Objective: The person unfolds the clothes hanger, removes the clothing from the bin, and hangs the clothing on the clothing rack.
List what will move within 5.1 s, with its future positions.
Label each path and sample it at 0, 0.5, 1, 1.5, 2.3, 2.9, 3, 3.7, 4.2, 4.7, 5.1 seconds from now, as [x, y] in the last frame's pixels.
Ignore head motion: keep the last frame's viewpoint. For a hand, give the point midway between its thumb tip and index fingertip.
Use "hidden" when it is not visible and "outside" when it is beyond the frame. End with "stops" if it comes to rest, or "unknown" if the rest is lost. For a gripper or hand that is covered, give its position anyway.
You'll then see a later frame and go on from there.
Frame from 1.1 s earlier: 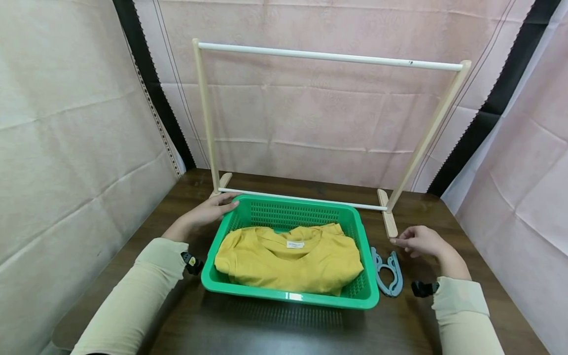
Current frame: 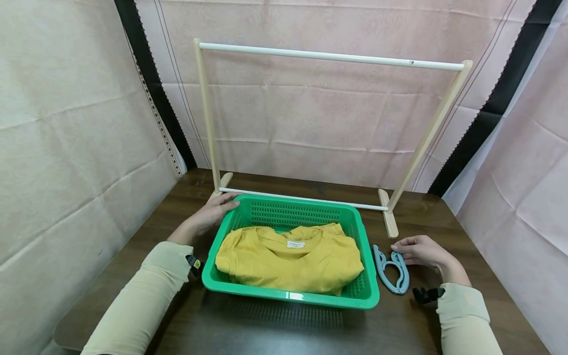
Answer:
light blue folding clothes hanger: [394, 279] [390, 252] [375, 220] [339, 208] [306, 215] [299, 225] [298, 225] [298, 223] [299, 221] [301, 215] [305, 212]
left hand: [239, 198] [239, 198] [241, 196] [248, 176] [299, 188] [291, 202] [290, 203] [290, 201] [287, 193] [276, 190] [276, 200]
right hand: [391, 248] [399, 224] [390, 193] [356, 178] [322, 182] [311, 200] [310, 200] [307, 195] [312, 194] [326, 185] [339, 178]

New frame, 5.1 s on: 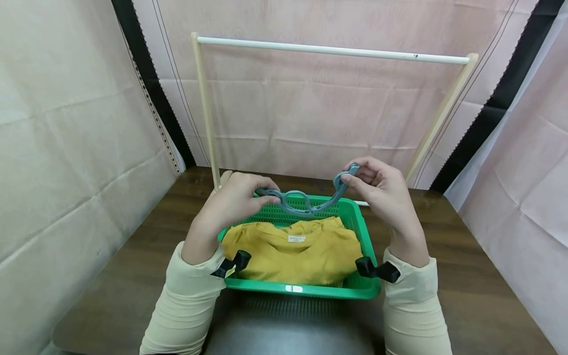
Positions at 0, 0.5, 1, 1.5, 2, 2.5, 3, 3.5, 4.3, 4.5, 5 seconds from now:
light blue folding clothes hanger: [309, 211] [302, 200] [302, 193] [305, 175] [309, 164] [308, 168] [309, 167] [315, 162] [307, 181] [306, 185] [319, 173]
left hand: [278, 198] [269, 190] [264, 182] [258, 168] [269, 179] [267, 181] [263, 177] [252, 166] [277, 188] [279, 195] [277, 196]
right hand: [342, 175] [347, 175] [345, 188] [338, 194] [339, 187] [338, 188] [340, 188] [346, 183] [343, 193] [343, 194] [353, 186]

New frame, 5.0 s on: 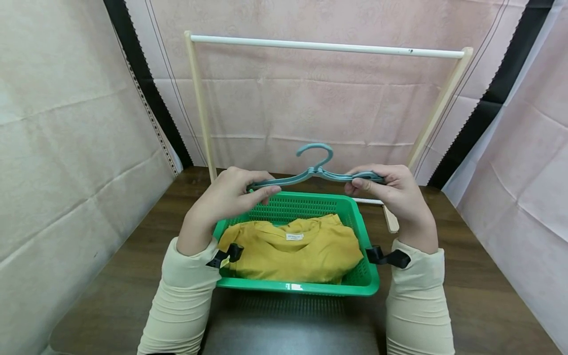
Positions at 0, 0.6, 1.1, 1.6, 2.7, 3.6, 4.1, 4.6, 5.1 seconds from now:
light blue folding clothes hanger: [315, 171] [312, 170] [311, 171] [308, 169] [315, 175] [311, 166] [330, 185] [367, 182] [390, 184]
left hand: [274, 194] [269, 193] [267, 192] [264, 189] [270, 192] [267, 186] [282, 200] [280, 203] [254, 227]
right hand: [350, 183] [342, 189] [343, 186] [360, 179] [338, 181] [339, 185] [325, 196] [360, 192] [383, 192]

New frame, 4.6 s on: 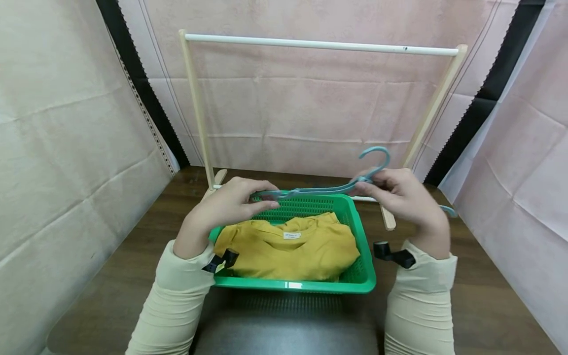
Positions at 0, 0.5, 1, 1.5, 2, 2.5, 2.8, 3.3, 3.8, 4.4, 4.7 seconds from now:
light blue folding clothes hanger: [363, 180] [385, 182] [378, 184] [377, 184] [377, 184] [380, 182] [381, 181] [385, 179] [375, 177] [363, 175] [375, 172]
yellow printed T-shirt: [287, 249] [287, 249] [287, 249] [286, 250] [286, 250] [286, 246] [286, 243] [286, 239] [289, 236] stops
left hand: [276, 202] [251, 226] [248, 231] [246, 231] [259, 224] [265, 203] [262, 196] [259, 186] [271, 184] [283, 182] [272, 174]
right hand: [356, 190] [379, 190] [373, 192] [371, 192] [371, 192] [372, 191] [373, 190] [376, 188] [367, 186] [357, 182] [365, 178]

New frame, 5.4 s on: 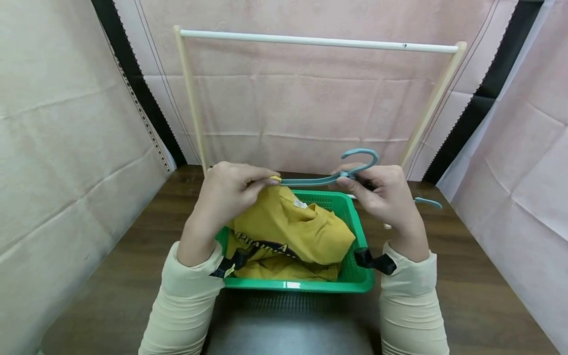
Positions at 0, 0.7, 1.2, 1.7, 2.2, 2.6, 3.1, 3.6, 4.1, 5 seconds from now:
light blue folding clothes hanger: [344, 176] [361, 170] [354, 174] [352, 176] [335, 179] [312, 183] [305, 171] [305, 171] [292, 169] [281, 165]
yellow printed T-shirt: [285, 235] [285, 230] [286, 234] [286, 235] [287, 236] [285, 238] [283, 233] [283, 234] [279, 230] [277, 226]
left hand: [277, 180] [266, 172] [277, 183] [284, 188] [290, 190] [292, 193] [282, 186] [282, 187] [282, 180] [279, 169]
right hand: [334, 181] [349, 173] [345, 178] [342, 180] [326, 182] [305, 188] [341, 187] [334, 186] [317, 186] [309, 185]

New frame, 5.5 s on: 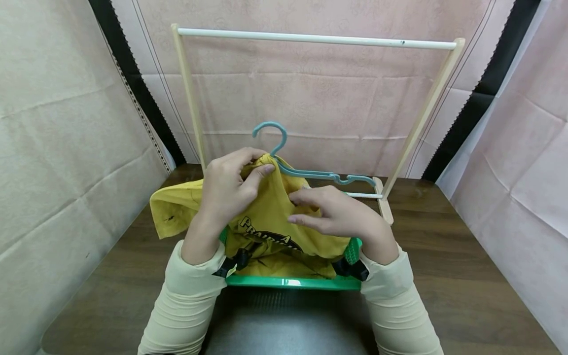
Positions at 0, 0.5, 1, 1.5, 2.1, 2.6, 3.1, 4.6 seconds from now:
light blue folding clothes hanger: [271, 158] [254, 150] [240, 145] [226, 143] [247, 156] [279, 166] [271, 160] [283, 162]
left hand: [270, 164] [255, 156] [240, 150] [228, 148] [247, 161] [279, 175] [272, 168] [283, 172]
right hand: [287, 217] [303, 225] [320, 217] [342, 203] [349, 188] [316, 185] [322, 170] [333, 191]

